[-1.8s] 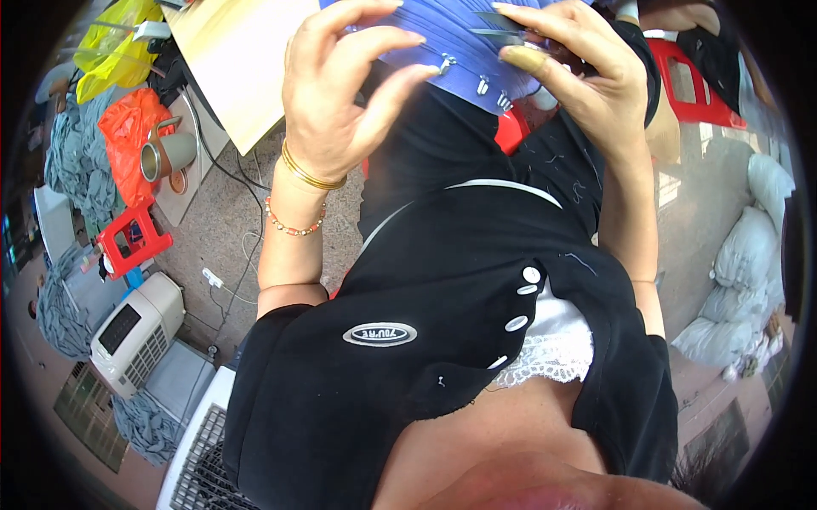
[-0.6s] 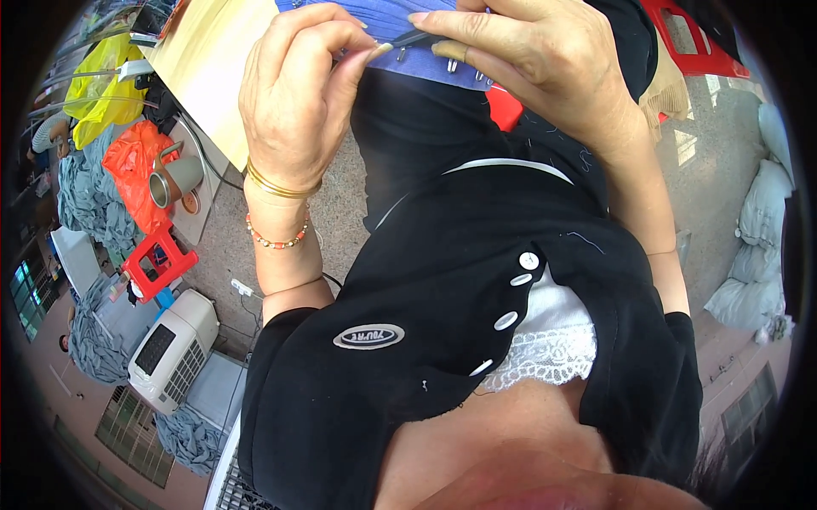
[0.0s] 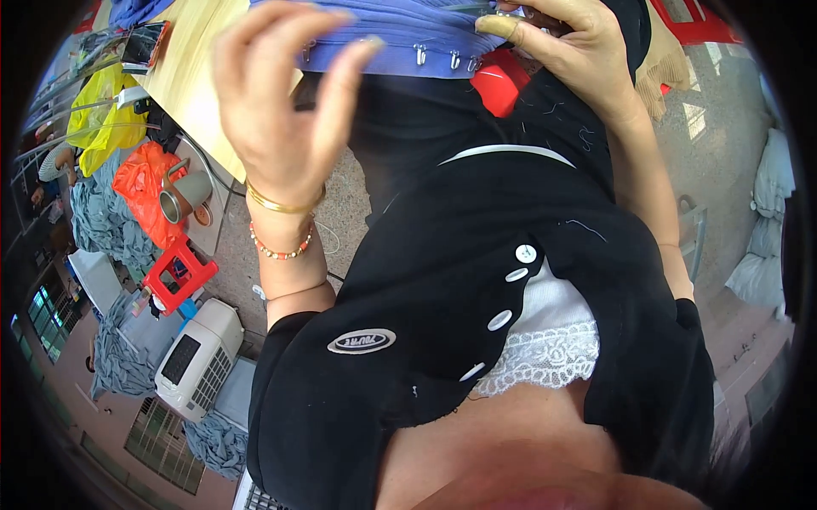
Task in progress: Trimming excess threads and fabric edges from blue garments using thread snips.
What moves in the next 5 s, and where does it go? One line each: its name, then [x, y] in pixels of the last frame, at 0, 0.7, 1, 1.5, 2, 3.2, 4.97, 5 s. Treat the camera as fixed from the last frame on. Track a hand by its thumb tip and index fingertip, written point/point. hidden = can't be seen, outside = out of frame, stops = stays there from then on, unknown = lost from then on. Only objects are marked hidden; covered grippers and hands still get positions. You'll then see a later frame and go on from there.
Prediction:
blue ribbed garment with metal hooks: [402, 28] [385, 23] [399, 5] [378, 1] [346, 21] [375, 27] [359, 31] [358, 32]
metal thread snips: [500, 9] [506, 0] [520, 4] outside outside [405, 12] [375, 28] [372, 26]
left hand: [370, 47]/[336, 13] outside outside [314, 29]/[293, 12] [296, 33]/[290, 27] [325, 46]/[319, 24] [315, 48]/[313, 33] [317, 49]/[314, 33]
right hand: [490, 25]/outside [493, 23]/outside [502, 23]/outside [468, 20]/outside [390, 13]/outside [419, 34]/outside [382, 26]/outside [385, 27]/outside

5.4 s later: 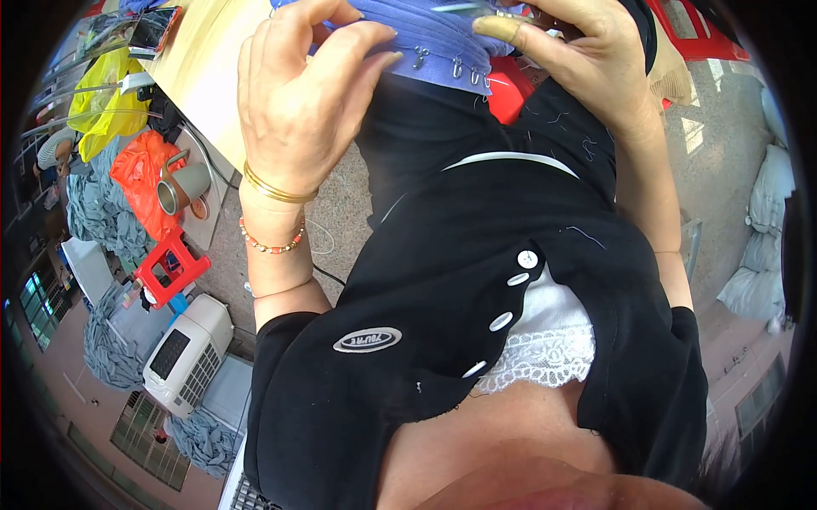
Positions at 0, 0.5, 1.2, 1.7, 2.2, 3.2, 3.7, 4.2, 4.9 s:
blue ribbed garment with metal hooks: [415, 32] [408, 26] [407, 30] [385, 28] [402, 15] outside [378, 15] [394, 14] [391, 24]
metal thread snips: [492, 10] [497, 50] [487, 37] [530, 19] [514, 17] outside outside outside [454, 16]
left hand: [380, 56]/[387, 25] [378, 51]/[386, 37] [341, 11]/outside outside outside [287, 15]/[294, 1] [290, 17]/[298, 1] [343, 40]/[330, 23] [344, 29]/[323, 31]
right hand: [486, 30]/outside [487, 69]/[471, 19] [476, 51]/[465, 13] [494, 36]/outside [500, 41]/outside [438, 18]/outside [368, 8]/outside outside [455, 44]/[421, 5]

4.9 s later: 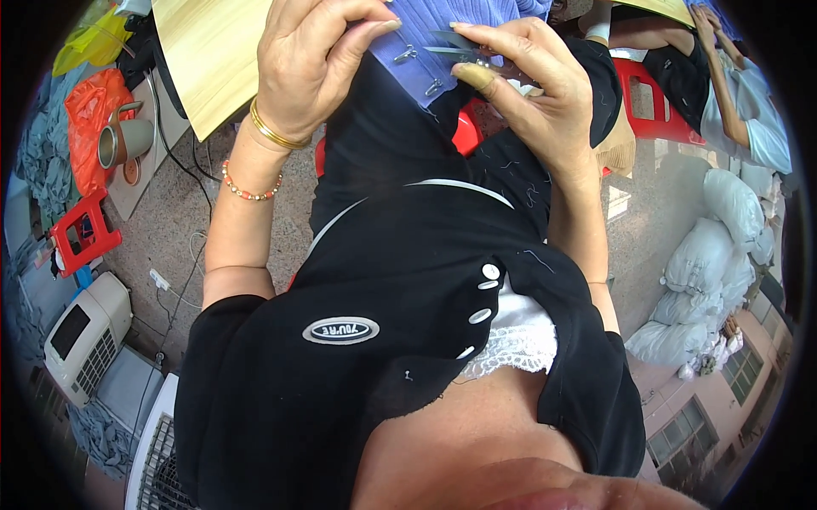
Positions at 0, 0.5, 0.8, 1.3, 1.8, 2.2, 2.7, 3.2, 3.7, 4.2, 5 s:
blue ribbed garment with metal hooks: [428, 38] [410, 33] [410, 33] [413, 30] [415, 28] [415, 28] [438, 32] [416, 45] [410, 46] stops
metal thread snips: [475, 52] [448, 55] [447, 53] [448, 54] [475, 56] [488, 54] [503, 69] [454, 67] [435, 60] [467, 71] [460, 69]
left hand: [386, 25]/[371, 18] [354, 32]/[366, 12] [353, 29]/[366, 11] [376, 40]/[393, 18] [374, 59]/[368, 43] [382, 62]/[366, 42] [423, 45]/[414, 25] [371, 41]/[373, 32] [359, 33]/[363, 22] [342, 25]/[350, 11] [351, 34]/[349, 8]
right hand: [462, 76]/[456, 33] [449, 73]/[427, 26] [449, 69]/[429, 24] [442, 79]/[423, 27] [465, 81]/[457, 33] [470, 76]/[473, 28] [477, 85]/[489, 38] [453, 81]/[454, 34] [442, 58]/[447, 27] [469, 85]/[471, 42] [457, 82]/[460, 40]

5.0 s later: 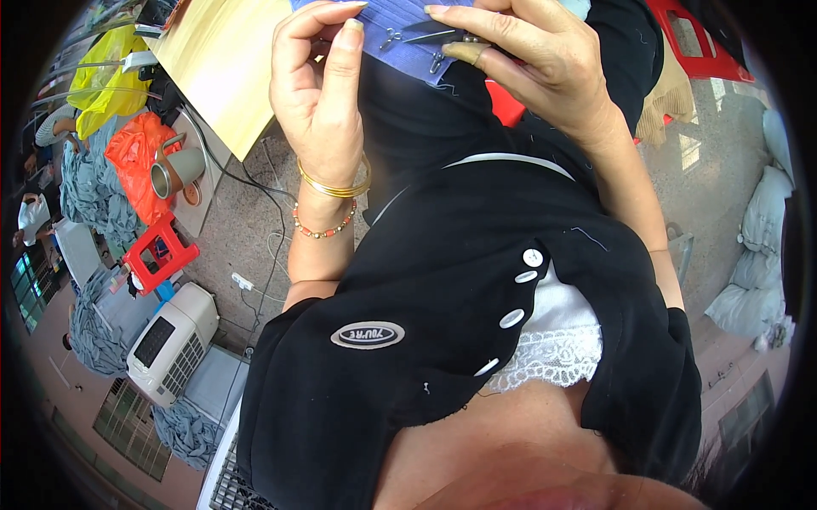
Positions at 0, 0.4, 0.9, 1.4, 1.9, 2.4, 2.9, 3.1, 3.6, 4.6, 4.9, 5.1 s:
blue ribbed garment with metal hooks: [393, 25] [394, 26] [393, 21] [406, 22] [399, 21] [412, 22] [426, 30] [426, 32] [435, 31] outside outside outside
metal thread snips: [457, 36] [456, 36] [477, 25] [499, 21] [520, 30] [503, 58] [488, 59] [484, 55] [480, 54] [602, 10] [623, 4] outside
left hand: [337, 31]/[326, 8] [346, 36]/[334, 7] [412, 52]/[404, 20] [370, 34]/[358, 28] [456, 65]/[451, 29] [420, 46]/[411, 36] [403, 37]/[403, 23] [411, 34]/[411, 15] [407, 54]/[399, 33] outside outside outside
right hand: [461, 49]/[444, 5] [459, 52]/[439, 8] [468, 52]/outside [482, 48]/outside [497, 50]/outside [495, 78]/[486, 26] [479, 73]/[469, 35] [476, 72]/[466, 31] [473, 71]/[463, 31] [576, 21]/outside [590, 16]/outside outside

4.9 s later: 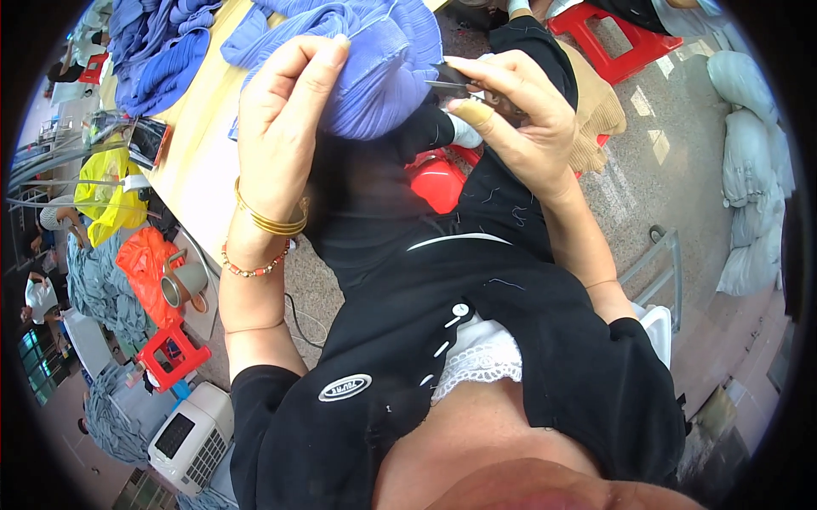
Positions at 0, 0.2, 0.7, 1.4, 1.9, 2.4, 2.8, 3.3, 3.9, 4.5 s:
blue ribbed garment with metal hooks: [368, 64] [374, 62] [375, 82] [396, 50] [384, 47] [375, 45] [376, 41] [377, 47] [373, 51] [360, 47]
metal thread snips: [470, 88] [460, 72] [451, 69] [501, 9] [448, 40] [438, 43] [433, 40] [437, 32] [429, 63] [420, 61]
left hand: [334, 51]/[351, 53] [350, 38]/[367, 42] [337, 51]/[353, 45] [354, 34]/[375, 32] [348, 23]/[368, 13] [339, 21]/[356, 8] [350, 18]/[365, 5] [347, 21]/[364, 5] [355, 12]/[369, 1] [354, 4]/outside
right hand: [448, 114]/[450, 67] [438, 93]/[435, 47] [441, 87]/[429, 50] [466, 22]/[461, 15] [431, 63]/[431, 19] [422, 67]/[422, 22] [416, 62]/[417, 19] [421, 52]/[416, 18] [420, 89]/[417, 45] [413, 85]/[407, 40]

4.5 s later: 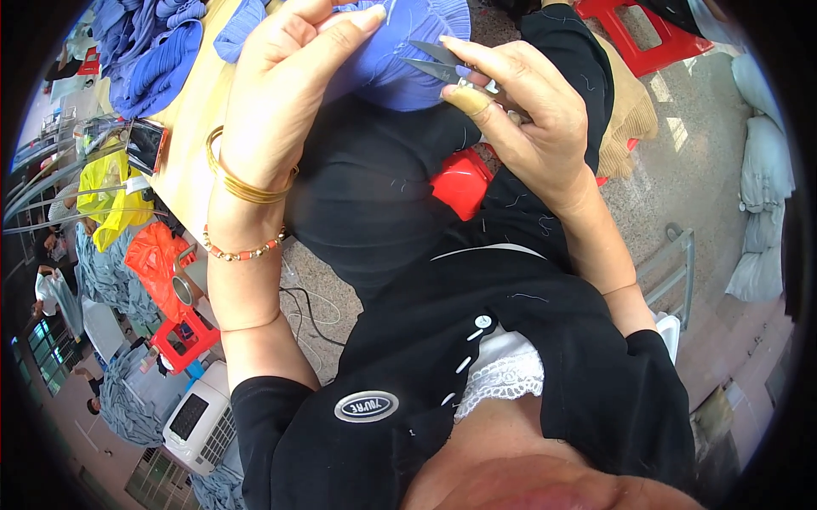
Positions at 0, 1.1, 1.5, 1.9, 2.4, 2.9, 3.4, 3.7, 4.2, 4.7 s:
blue ribbed garment with metal hooks: [389, 57] [382, 63] [388, 58] [402, 49] [403, 54] [430, 46] [402, 53] [399, 57] [402, 61] [414, 50]
metal thread snips: [462, 74] [457, 68] [458, 64] [459, 55] [472, 23] [556, 27] [474, 68] [468, 70] [464, 67] [522, 27]
left hand: [381, 1]/outside [358, 12]/outside outside outside [393, 0]/outside [379, 42]/[399, 32] unknown
right hand: [450, 101]/[448, 48] [450, 92]/[447, 43] [447, 87]/[445, 38] [448, 75]/[450, 31] [444, 53]/[428, 24] [506, 12]/[501, 6] [455, 91]/[456, 50] [448, 93]/[449, 51] [455, 84]/[444, 47] [473, 37]/[470, 39]

